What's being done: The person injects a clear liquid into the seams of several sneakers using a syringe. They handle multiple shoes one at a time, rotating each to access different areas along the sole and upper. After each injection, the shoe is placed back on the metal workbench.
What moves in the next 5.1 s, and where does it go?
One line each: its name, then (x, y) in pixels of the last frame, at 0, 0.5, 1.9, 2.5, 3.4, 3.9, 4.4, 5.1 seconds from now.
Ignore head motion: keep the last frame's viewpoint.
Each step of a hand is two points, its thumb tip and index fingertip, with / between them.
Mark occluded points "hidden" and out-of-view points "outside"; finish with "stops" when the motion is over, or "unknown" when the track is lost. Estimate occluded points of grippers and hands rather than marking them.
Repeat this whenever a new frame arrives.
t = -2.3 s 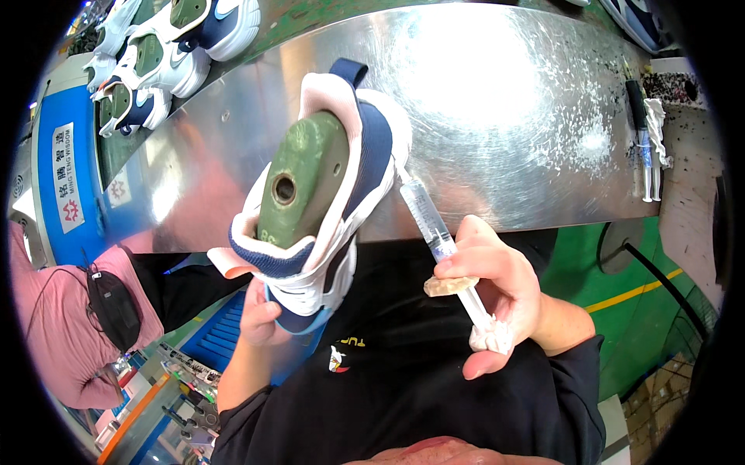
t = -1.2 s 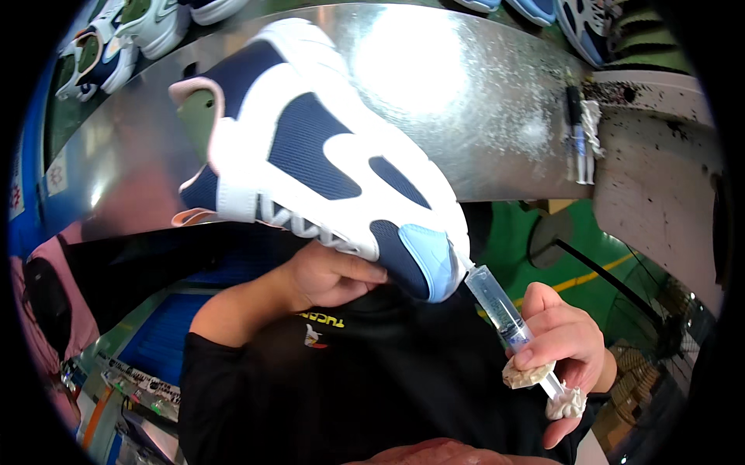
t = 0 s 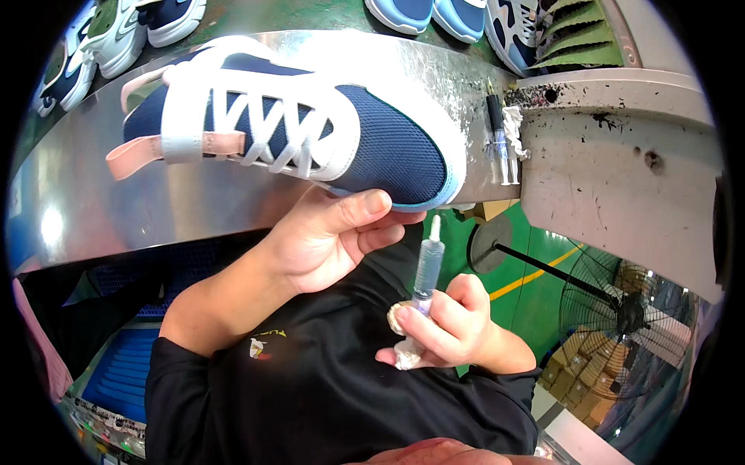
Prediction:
clear syringe with padded plunger: (424, 291) (425, 211) (469, 218) (474, 219) (457, 88) (412, 75) (366, 74) (395, 90)
navy, white and light blue sneaker: (291, 128) (219, 176) outside stops
navy, white and light blue sneaker: (171, 17) (171, 17) (185, 72) (242, 93) (60, 135) (42, 146) (27, 157) hidden
left hand: (379, 196)/(403, 175) (207, 290)/(215, 211) (161, 155)/(112, 92) outside/(239, 10) (210, 143)/(237, 20) unknown
right hand: (392, 340)/(405, 312) (386, 279)/(418, 214) (451, 277)/(467, 223) (469, 293)/(474, 222) (706, 306)/(612, 94) unknown

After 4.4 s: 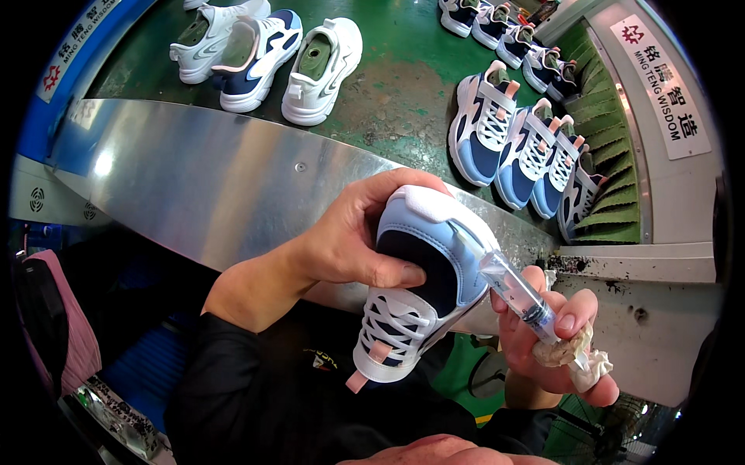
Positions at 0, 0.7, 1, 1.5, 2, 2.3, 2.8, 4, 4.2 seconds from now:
clear syringe with padded plunger: (530, 307) (533, 312) (524, 313) (498, 308) (476, 321) (467, 346) (459, 354) (433, 337) (433, 344)
navy, white and light blue sneaker: (421, 279) (420, 273) (416, 262) (396, 249) (383, 244) (353, 246) (348, 252) (339, 286) (338, 285)
left hand: (415, 283)/(444, 198) (412, 270)/(434, 182) (398, 250)/(420, 158) (374, 195)/(401, 156) (363, 155)/(398, 153) (334, 124)/(369, 126) (354, 136)/(387, 143) (306, 372)/(313, 317) (319, 382)/(332, 326)
right hand: (621, 395)/(564, 327) (604, 409)/(571, 337) (590, 403)/(554, 334) (557, 387)/(516, 324) (532, 396)/(489, 334) (522, 405)/(483, 359) (504, 411)/(471, 365) (438, 417)/(437, 349) (450, 428)/(435, 359)

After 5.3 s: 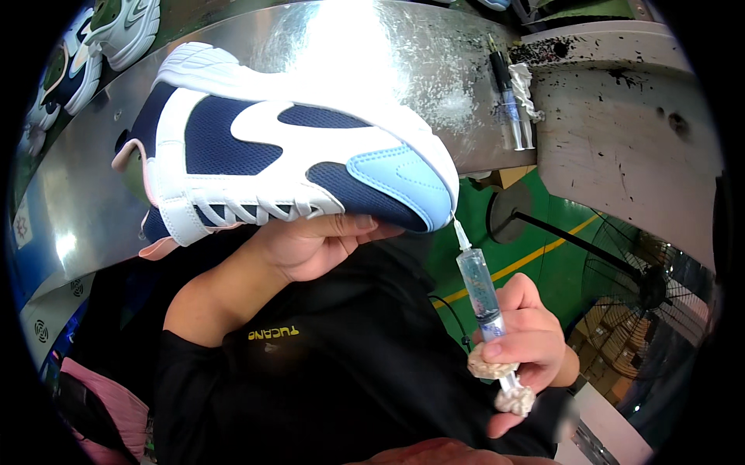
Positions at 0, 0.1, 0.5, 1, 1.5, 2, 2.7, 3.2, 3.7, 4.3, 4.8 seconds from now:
clear syringe with padded plunger: (488, 314) (480, 311) (443, 290) (459, 288) (446, 177) (487, 160) (479, 165) (482, 182) (475, 184) (473, 67) (103, 9)
navy, white and light blue sneaker: (291, 157) (292, 149) (291, 115) (292, 105) (215, 141) outside stops
all-white sneaker: (126, 29) (126, 29) (126, 29) (126, 29) (126, 29) (126, 29) (128, 5) (158, 92) (182, 93) (108, 130) (88, 171)
left hand: (364, 222)/(386, 176) (369, 214)/(389, 168) (372, 180)/(408, 153) (382, 169)/(417, 145) (195, 260)/(209, 179) (160, 58)/(146, 54) (108, 28)/(107, 20) (149, 194)/(105, 119) (156, 6)/(166, 16) (102, 119)/(108, 22) (98, 192)/(101, 38)
right hand: (488, 434)/(482, 352) (464, 421)/(466, 347) (408, 347)/(417, 318) (411, 351)/(434, 321) (466, 256)/(446, 169) (486, 190)/(487, 179) (482, 195)/(480, 186) (492, 228)/(477, 183) (470, 258)/(473, 181) unknown

